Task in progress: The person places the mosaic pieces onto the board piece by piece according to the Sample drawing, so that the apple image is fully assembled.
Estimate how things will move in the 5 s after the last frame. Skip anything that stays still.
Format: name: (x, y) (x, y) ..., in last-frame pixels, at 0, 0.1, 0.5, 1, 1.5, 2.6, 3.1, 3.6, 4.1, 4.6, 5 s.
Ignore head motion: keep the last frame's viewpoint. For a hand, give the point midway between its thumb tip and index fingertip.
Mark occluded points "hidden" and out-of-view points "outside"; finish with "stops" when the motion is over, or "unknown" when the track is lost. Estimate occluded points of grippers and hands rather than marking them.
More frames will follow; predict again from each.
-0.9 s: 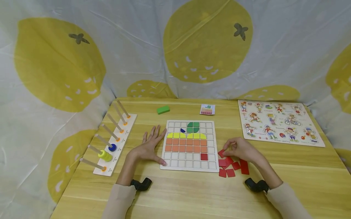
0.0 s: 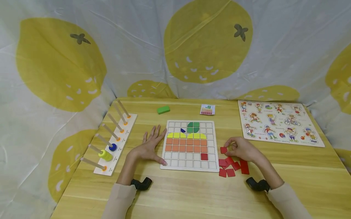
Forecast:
red square tile: (224, 150) (222, 149) (200, 156) (197, 156) stops
red square tile: (229, 161) (229, 161) hidden hidden hidden (231, 153) (231, 151) (203, 155) (191, 156) stops
right hand: (221, 152) (219, 152) (198, 157) (194, 158) (202, 155) (228, 156) (229, 155) (202, 156) (189, 158) (184, 161) (185, 158)

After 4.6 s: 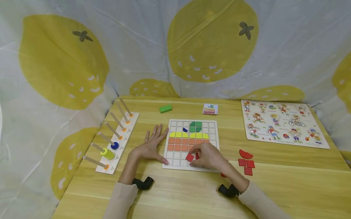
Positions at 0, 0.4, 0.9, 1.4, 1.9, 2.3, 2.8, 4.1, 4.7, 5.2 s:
red square tile: (224, 162) (224, 162) (224, 162) (224, 162) (224, 162) (225, 161) (229, 152) (184, 155) stops
right hand: (186, 160) (187, 158) (189, 156) (189, 157) (218, 151) (223, 162) (227, 154) (181, 156) (205, 154) (223, 161)

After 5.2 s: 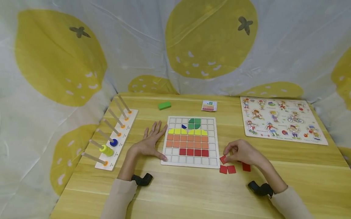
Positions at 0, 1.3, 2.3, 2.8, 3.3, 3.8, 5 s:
red square tile: (223, 159) (214, 145) (176, 151) stops
red square tile: (231, 169) (231, 169) (231, 169) (231, 169) (231, 169) (231, 169) (234, 161)
right hand: (222, 158) (212, 149) (174, 154) (172, 153) (206, 146) (241, 150) (230, 164)

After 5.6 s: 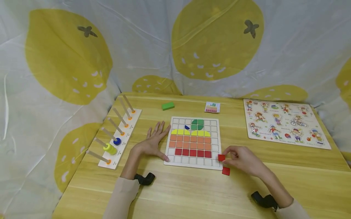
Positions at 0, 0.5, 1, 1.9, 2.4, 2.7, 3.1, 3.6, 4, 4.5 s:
red square tile: (222, 158) (174, 149) (173, 151) stops
red quarter-circle tile: (241, 151) (241, 151) (241, 151) (241, 151) (241, 151) (241, 151) (241, 150) (236, 153) stops
right hand: (218, 160) (173, 152) (170, 152) (205, 151) (224, 171) (228, 164) (238, 154) (234, 153) (233, 152) (231, 153)

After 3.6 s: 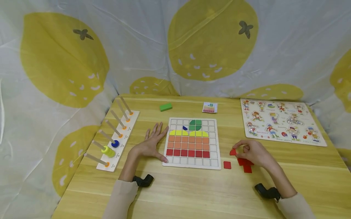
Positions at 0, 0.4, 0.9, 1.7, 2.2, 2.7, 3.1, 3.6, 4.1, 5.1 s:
red square tile: (227, 165) (227, 165) (227, 165) (227, 165) (227, 165) (227, 165) (227, 165) (227, 165) (227, 165) (199, 161)
red quarter-circle tile: (233, 152) (233, 152) (232, 153) (228, 154) (211, 160) (207, 161) stops
right hand: (232, 153) (231, 151) (229, 153) (225, 156) (208, 162) (203, 163) (201, 162) (218, 155) (227, 165) (199, 163)

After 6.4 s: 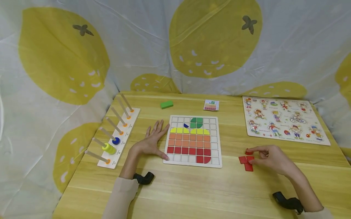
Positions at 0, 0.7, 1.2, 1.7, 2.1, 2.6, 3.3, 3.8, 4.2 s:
red square tile: (242, 160) (237, 160) (237, 157) (219, 157) (194, 159) stops
red square tile: (248, 167) (248, 167) (248, 167) (248, 167) (248, 167) (248, 167) (248, 168) (247, 168) (232, 159)
right hand: (243, 157) (237, 162) (236, 160) (218, 159) (194, 161) (190, 161) (208, 156) (246, 170) (230, 161)

